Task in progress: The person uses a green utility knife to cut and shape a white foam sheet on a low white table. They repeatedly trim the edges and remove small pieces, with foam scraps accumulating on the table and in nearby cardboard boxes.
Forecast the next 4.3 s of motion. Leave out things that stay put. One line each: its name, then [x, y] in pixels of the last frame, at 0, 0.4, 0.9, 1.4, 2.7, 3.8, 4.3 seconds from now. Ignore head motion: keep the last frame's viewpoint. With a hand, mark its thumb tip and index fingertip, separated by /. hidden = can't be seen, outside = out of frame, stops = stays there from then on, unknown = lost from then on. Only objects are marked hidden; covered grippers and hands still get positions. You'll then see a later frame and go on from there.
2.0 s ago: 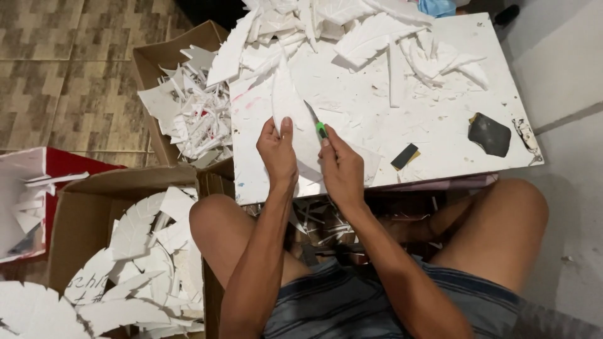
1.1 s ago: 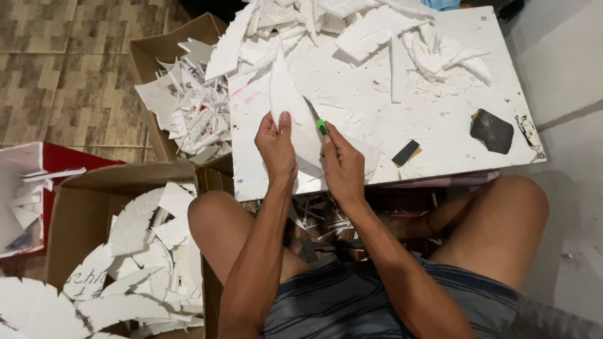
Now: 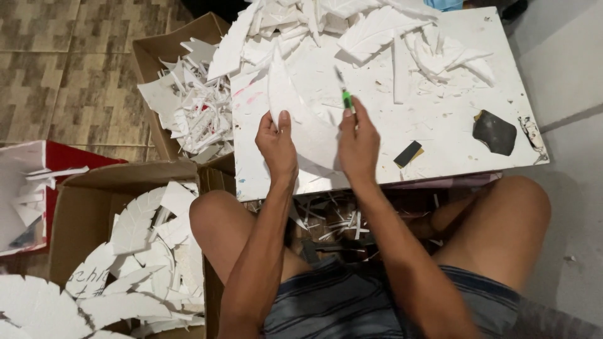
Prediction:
green utility knife: [347, 98] [339, 128] [347, 123] [317, 127] [312, 132] [309, 127] [328, 140]
curved white foam piece: [296, 115] [300, 118] [307, 111] [290, 104] [279, 103] [271, 97] [261, 99]
left hand: [282, 115]/[281, 109] [305, 115]/[272, 98] [309, 122]/[302, 116] [295, 115]/[290, 113] [280, 114]/[276, 112] [270, 113]/[267, 112] [262, 109]/[259, 107]
right hand: [350, 115]/[351, 101] [336, 139]/[347, 122] [339, 131]/[349, 116] [324, 149]/[320, 127] [320, 142]/[315, 130] [320, 151]/[313, 126] [334, 155]/[331, 135]

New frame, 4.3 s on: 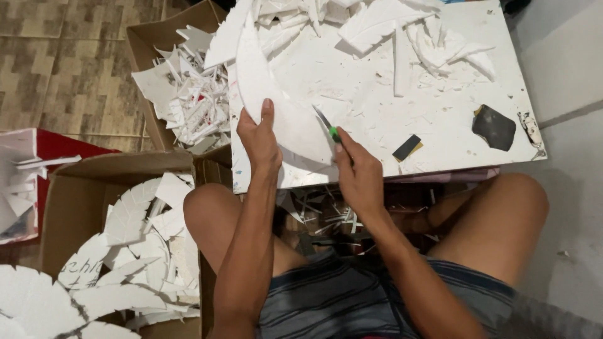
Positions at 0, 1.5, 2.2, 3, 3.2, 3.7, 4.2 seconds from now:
green utility knife: [334, 133] [342, 127] [331, 124] [330, 144] [328, 127] [317, 128] [327, 122]
curved white foam piece: [265, 89] [270, 87] [267, 79] [252, 78] [256, 79] [260, 82] [255, 81]
left hand: [265, 99]/[261, 97] [273, 101]/[261, 97] [286, 106]/[272, 95] [271, 105]/[251, 94] [271, 111]/[254, 100] [277, 107]/[259, 93] [271, 108]/[251, 96]
right hand: [339, 148]/[337, 128] [333, 137]/[345, 120] [337, 143]/[335, 120] [338, 166]/[333, 141] [334, 144]/[331, 126] [325, 142]/[321, 126] [334, 138]/[331, 122]

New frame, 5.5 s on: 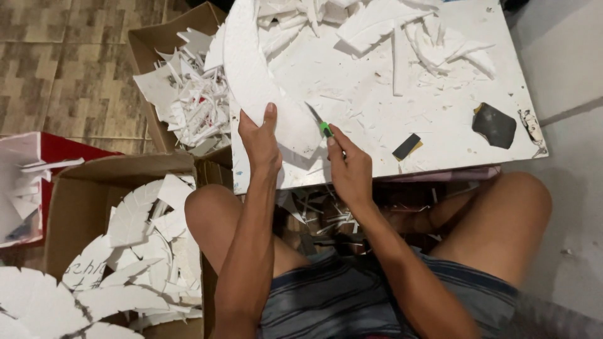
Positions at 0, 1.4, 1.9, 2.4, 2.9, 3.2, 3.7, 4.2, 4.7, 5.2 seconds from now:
green utility knife: [324, 127] [322, 138] [306, 121] [317, 131] [324, 123] [322, 129] [310, 129] [299, 122] [303, 126] [330, 162]
curved white foam piece: [253, 81] [250, 83] [252, 85] [242, 84] [269, 78] [261, 71] [254, 70] [249, 74] [248, 72] [231, 68]
left hand: [269, 115]/[251, 105] [267, 118]/[248, 108] [275, 103]/[243, 105] [268, 104]/[238, 106] [291, 116]/[275, 102] [295, 119]/[282, 108] [288, 117]/[277, 110] [284, 117]/[273, 109] [282, 116]/[269, 106] [272, 114]/[257, 104]
right hand: [331, 144]/[329, 129] [333, 149]/[329, 138] [314, 145]/[312, 121] [322, 160]/[316, 131] [319, 133]/[325, 127] [327, 148]/[328, 131] [321, 157]/[312, 126] [311, 152]/[302, 118] [315, 156]/[306, 124] [340, 190]/[333, 160]

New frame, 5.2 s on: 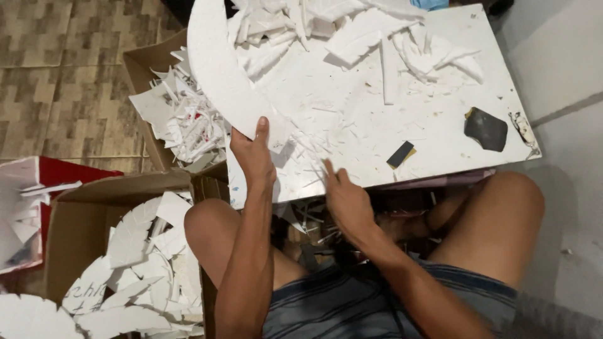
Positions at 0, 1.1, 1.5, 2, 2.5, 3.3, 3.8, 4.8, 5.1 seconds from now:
green utility knife: [324, 162] [313, 154] [309, 136] [307, 138] [336, 122] [311, 129] [293, 121] stops
curved white foam piece: [219, 74] [212, 82] [221, 77] [231, 77] [225, 77] [241, 89] [241, 89] [233, 87] [233, 87]
left hand: [263, 118]/[247, 109] [256, 118]/[242, 111] [267, 116]/[254, 108] [272, 118]/[260, 112] [277, 119]/[265, 112] [272, 117]/[261, 110] [275, 117]/[264, 114] [269, 115]/[256, 113] [269, 115]/[256, 111]
right hand: [336, 189]/[327, 160] [321, 178]/[318, 152] [316, 150]/[313, 135] [314, 152]/[312, 138] [331, 134]/[336, 127] [320, 143]/[314, 128] [305, 147]/[294, 119] [306, 153]/[294, 121] [309, 151]/[294, 121]

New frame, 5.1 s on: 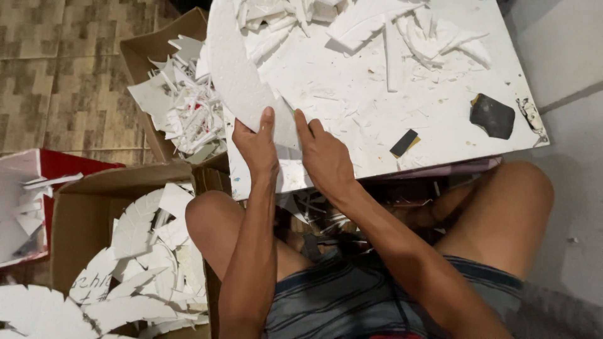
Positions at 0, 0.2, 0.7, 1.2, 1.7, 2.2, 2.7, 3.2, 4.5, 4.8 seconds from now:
green utility knife: [295, 113] [304, 124] [307, 116] [301, 116] [303, 118] [365, 107] [346, 114] [409, 84] [374, 93] [363, 99]
curved white foam piece: [235, 77] [231, 78] [236, 78] [233, 79] [232, 79] [272, 86] [341, 141] [351, 107] [283, 95] [289, 93]
left hand: [271, 105]/[258, 102] [267, 107]/[255, 102] [270, 107]/[256, 100] [268, 106]/[253, 99] [267, 106]/[254, 99] [280, 109]/[268, 98] [323, 150]/[322, 123] [294, 120]/[292, 114] [307, 114]/[304, 112] [317, 117]/[314, 114]
right hand: [312, 142]/[297, 112] [321, 154]/[307, 123] [318, 145]/[309, 116] [316, 143]/[304, 115] [317, 143]/[307, 118] [360, 119]/[351, 128] [355, 125]/[352, 111] [409, 92]/[405, 82] [377, 110]/[371, 102] [366, 115]/[362, 108]

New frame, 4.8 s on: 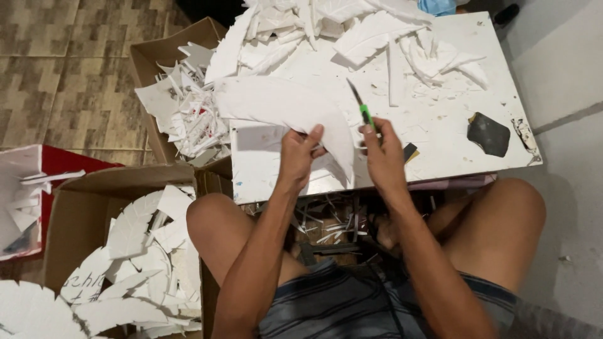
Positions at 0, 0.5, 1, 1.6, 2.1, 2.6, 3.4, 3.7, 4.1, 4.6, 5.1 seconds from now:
green utility knife: [366, 112] [387, 105] [314, 118] [294, 113] [291, 126] [281, 122] [325, 81] [302, 105] [297, 110] [290, 119] [290, 112]
curved white foam piece: [294, 104] [333, 112] [333, 86] [337, 82] [318, 69] [309, 67] [316, 56] [320, 56] [323, 61] [324, 67] [316, 63]
left hand: [320, 128]/[317, 124] [272, 117]/[271, 114] [281, 115]/[276, 109] [286, 118]/[280, 108] [272, 112]/[265, 106] [274, 111]/[267, 105] [277, 117]/[260, 100] [280, 113]/[274, 105] [280, 115]/[271, 103] stops
right hand: [368, 128]/[364, 121] [387, 119]/[390, 111] [322, 133]/[315, 126] [299, 125]/[295, 119] [295, 142]/[296, 132] [286, 139]/[288, 124] [330, 96]/[327, 82] [306, 119]/[303, 104] [301, 124]/[300, 111] [296, 134]/[294, 120] [296, 129]/[293, 111]

